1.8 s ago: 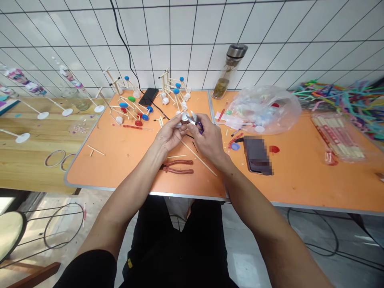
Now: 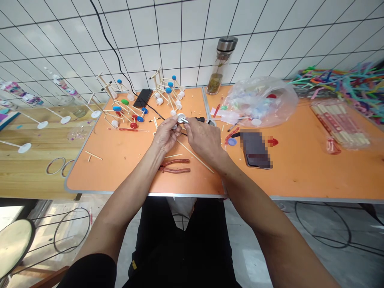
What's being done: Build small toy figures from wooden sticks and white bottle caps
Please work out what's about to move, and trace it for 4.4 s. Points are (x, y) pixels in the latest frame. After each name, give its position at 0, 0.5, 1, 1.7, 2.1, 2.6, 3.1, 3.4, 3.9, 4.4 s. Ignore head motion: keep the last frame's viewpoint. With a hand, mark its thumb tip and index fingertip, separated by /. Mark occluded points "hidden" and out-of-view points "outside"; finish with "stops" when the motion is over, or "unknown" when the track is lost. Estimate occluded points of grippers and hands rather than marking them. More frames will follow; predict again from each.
left hand: (180, 115)/(179, 120) (179, 115)/(179, 120) (179, 115)/(179, 120) (183, 115)/(183, 119) (184, 116)/(183, 122) (181, 116)/(183, 118) (183, 118)/(185, 119) (184, 119)/(186, 121) (185, 117)/(186, 122) (184, 117)/(186, 117)
right hand: (188, 126)/(189, 127) (188, 126)/(189, 127) (188, 126)/(189, 127) (184, 123)/(183, 131) stops

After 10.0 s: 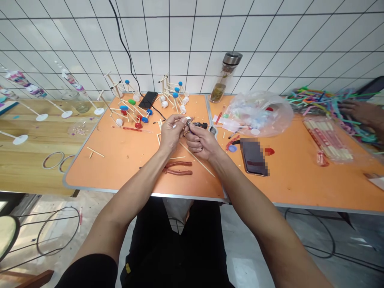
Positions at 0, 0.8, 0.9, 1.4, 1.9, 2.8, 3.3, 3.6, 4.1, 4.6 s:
right hand: (187, 121)/(187, 132) (186, 125)/(187, 134) (186, 126)/(187, 133) (188, 124)/(190, 133) (188, 126)/(187, 135) (189, 123)/(188, 133) (188, 122)/(187, 133) (187, 131)/(188, 133) (187, 124)/(189, 134) (187, 122)/(187, 133)

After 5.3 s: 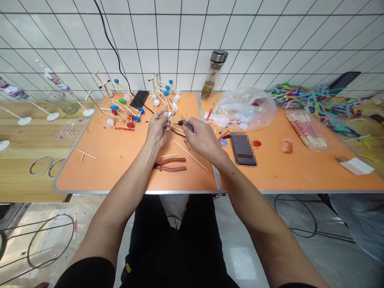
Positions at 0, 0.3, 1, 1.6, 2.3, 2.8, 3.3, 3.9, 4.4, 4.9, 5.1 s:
purple-handled scissors: (187, 125) (213, 137) (225, 136) (236, 133) (247, 131) (188, 113) (179, 118) (179, 119) (180, 121) (178, 120) (185, 125)
white bottle cap: (170, 115) (173, 116) (173, 117) (173, 118) (174, 119) (169, 116) (171, 115) (175, 116) (179, 116) stops
dark smartphone: (243, 150) (243, 150) (243, 150) (257, 148) (263, 146) stops
red bottle cap: (257, 143) (257, 143) (257, 143) (266, 144) (273, 145) stops
long red plastic wrapper: (223, 135) (223, 135) (222, 138) (238, 147) stops
left hand: (170, 111)/(166, 112) (173, 112)/(169, 113) (174, 112)/(169, 114) (175, 113)/(170, 115) (175, 113)/(171, 115) (167, 113)/(167, 113) (168, 114)/(170, 110) (174, 113)/(173, 114) (181, 115)/(180, 114) stops
right hand: (184, 126)/(185, 132) (217, 143)/(213, 144) (223, 142)/(222, 143) (236, 138)/(236, 138) (247, 134)/(246, 134) (183, 113)/(186, 112) (181, 119)/(180, 118) (182, 121)/(182, 121) (179, 121)/(178, 128) (180, 124)/(176, 124) (179, 120)/(177, 127)

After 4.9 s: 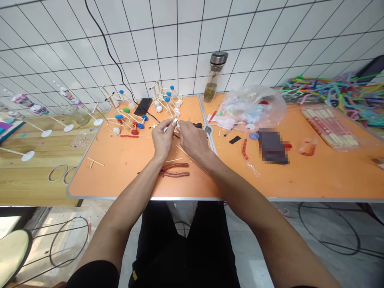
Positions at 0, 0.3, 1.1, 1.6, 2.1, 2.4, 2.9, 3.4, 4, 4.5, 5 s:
purple-handled scissors: (179, 125) (185, 130) (183, 129) (182, 129) (183, 125) (180, 123) (180, 122) (179, 125) (179, 125) (191, 121) (193, 119)
white bottle cap: (176, 121) (177, 119) (175, 117) (175, 119) (172, 120) (172, 120) (176, 118) (176, 120) (174, 122) (177, 124) (183, 123)
right hand: (181, 129)/(178, 129) (179, 125)/(177, 132) (179, 126)/(176, 130) (176, 126)/(177, 132) (179, 127)/(178, 129) (182, 127)/(182, 128) (181, 124)/(179, 130) (181, 125)/(179, 131) (180, 128)/(181, 126) (182, 121)/(183, 122) (186, 120)/(185, 124)

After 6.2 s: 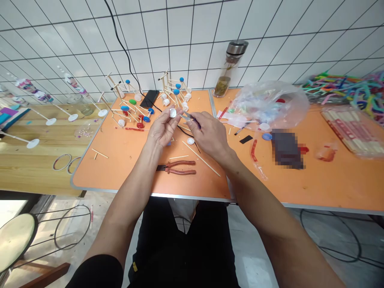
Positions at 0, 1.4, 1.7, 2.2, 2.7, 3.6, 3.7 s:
purple-handled scissors: (194, 120) (188, 120) (186, 122) (191, 128) (190, 125) (185, 124) (186, 121)
white bottle cap: (173, 113) (184, 116) stops
left hand: (170, 111)/(171, 102) (181, 112)/(185, 109) (178, 113)/(181, 110) (180, 112)/(186, 110) (181, 113)/(186, 110) (181, 114)/(185, 107) (182, 116)/(186, 111)
right hand: (189, 120)/(188, 119) (190, 124)/(190, 122) (188, 125)/(188, 125) (186, 120)/(184, 131) (185, 121)/(186, 131) (187, 123)/(184, 132) (188, 126)/(185, 129)

